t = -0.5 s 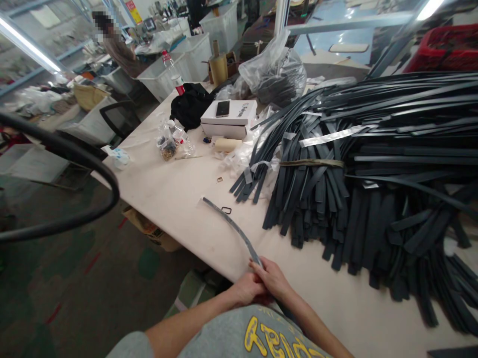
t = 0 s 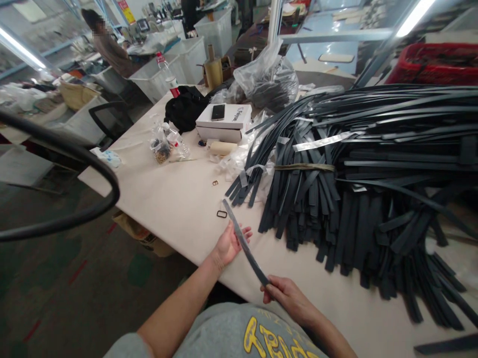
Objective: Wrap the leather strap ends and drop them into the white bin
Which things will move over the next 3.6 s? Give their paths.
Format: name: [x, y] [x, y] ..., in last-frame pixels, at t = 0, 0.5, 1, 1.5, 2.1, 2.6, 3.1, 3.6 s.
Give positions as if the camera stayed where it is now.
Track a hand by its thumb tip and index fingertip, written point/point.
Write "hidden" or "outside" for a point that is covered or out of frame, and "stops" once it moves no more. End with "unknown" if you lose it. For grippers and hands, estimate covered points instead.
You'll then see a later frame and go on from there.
dark grey leather strap: [255, 266] [262, 277] [270, 286] [276, 293] [299, 303] hidden hidden hidden
left hand: [231, 221]/[241, 225] [244, 216]/[244, 216] [247, 224]/[251, 225] [256, 229]/[260, 230] [284, 219]/[286, 221] [303, 222]/[302, 219] unknown
right hand: [266, 286]/[264, 297] [250, 250]/[248, 257] [251, 239]/[248, 251] [255, 240]/[253, 251] [276, 245]/[273, 254] unknown

